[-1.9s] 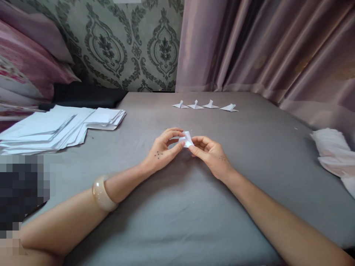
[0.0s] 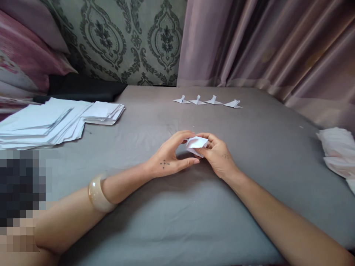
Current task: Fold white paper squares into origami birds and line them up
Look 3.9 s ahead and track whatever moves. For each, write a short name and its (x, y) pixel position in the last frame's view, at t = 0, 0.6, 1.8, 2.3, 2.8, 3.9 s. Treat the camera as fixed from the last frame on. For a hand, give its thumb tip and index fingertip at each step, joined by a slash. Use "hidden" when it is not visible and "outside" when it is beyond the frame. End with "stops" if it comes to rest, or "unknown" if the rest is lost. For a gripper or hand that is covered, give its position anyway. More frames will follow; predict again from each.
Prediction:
partly folded white paper square: (196, 144) (185, 142) (179, 140) (183, 139) (183, 136) (184, 136)
left hand: (197, 162)/(199, 139) (182, 135)/(181, 141) (173, 136)/(169, 130) (188, 155)/(181, 150) (182, 143)/(181, 147) (182, 142)/(178, 145)
right hand: (192, 145)/(196, 137) (197, 143)/(198, 138) (198, 147)/(189, 149) (193, 148)/(193, 150) (195, 145)/(195, 149) (194, 144)/(196, 149)

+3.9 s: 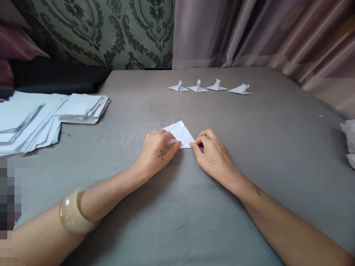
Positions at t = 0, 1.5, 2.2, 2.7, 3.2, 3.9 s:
left hand: (179, 143)/(174, 146) (178, 143)/(173, 146) (178, 143)/(174, 145) (174, 151)/(172, 148) unknown
right hand: (194, 144)/(196, 149) (199, 147)/(187, 147) (187, 158)/(182, 151) (194, 155)/(187, 153) (193, 156)/(184, 151) (199, 158)/(186, 157)

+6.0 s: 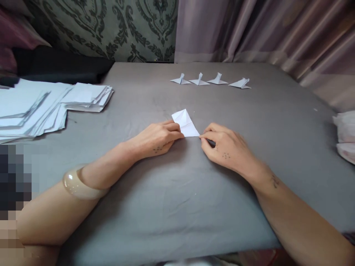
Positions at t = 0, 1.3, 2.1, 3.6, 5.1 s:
right hand: (206, 138)/(202, 143) (200, 133)/(195, 135) (198, 135)/(197, 137) (202, 141)/(189, 138) (210, 135)/(202, 133)

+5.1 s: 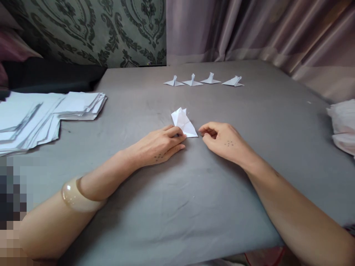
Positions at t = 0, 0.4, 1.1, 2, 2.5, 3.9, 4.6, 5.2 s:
partly folded white paper square: (184, 124) (182, 124) (181, 133) (180, 131) (177, 132) (181, 130) stops
left hand: (184, 147)/(187, 142) (183, 145)/(181, 145) (175, 140)/(175, 146) (180, 139)/(176, 141) (169, 145)/(172, 142) (177, 147)/(190, 144) (174, 136)/(179, 111) (177, 140)/(180, 145)
right hand: (206, 136)/(198, 134) (193, 135)/(194, 135) (198, 138)/(194, 143) (195, 139)/(195, 141) (196, 144)/(185, 148) (198, 138)/(195, 138) (191, 140)/(187, 131) (197, 138)/(189, 134)

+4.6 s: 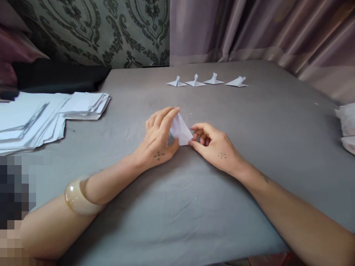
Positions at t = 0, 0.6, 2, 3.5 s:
left hand: (176, 137)/(182, 112) (179, 141)/(182, 146) (187, 139)/(180, 140) (182, 143)/(186, 143)
right hand: (193, 141)/(190, 132) (200, 139)/(192, 135) (196, 140)/(190, 142) (199, 144)/(186, 149)

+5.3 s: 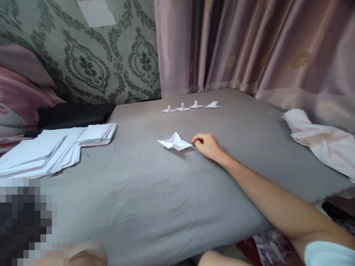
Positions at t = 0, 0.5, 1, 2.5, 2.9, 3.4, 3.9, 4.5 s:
partly folded white paper square: (176, 143) (176, 143) (181, 142) (172, 148) (175, 145) (175, 147) (175, 151) (177, 153)
right hand: (198, 143)/(191, 144) (198, 143)/(191, 144) (192, 139)/(189, 137) (181, 149)/(178, 144) (184, 144)/(182, 139) (182, 146)/(178, 145) (182, 146)/(179, 147) (181, 147)/(177, 149)

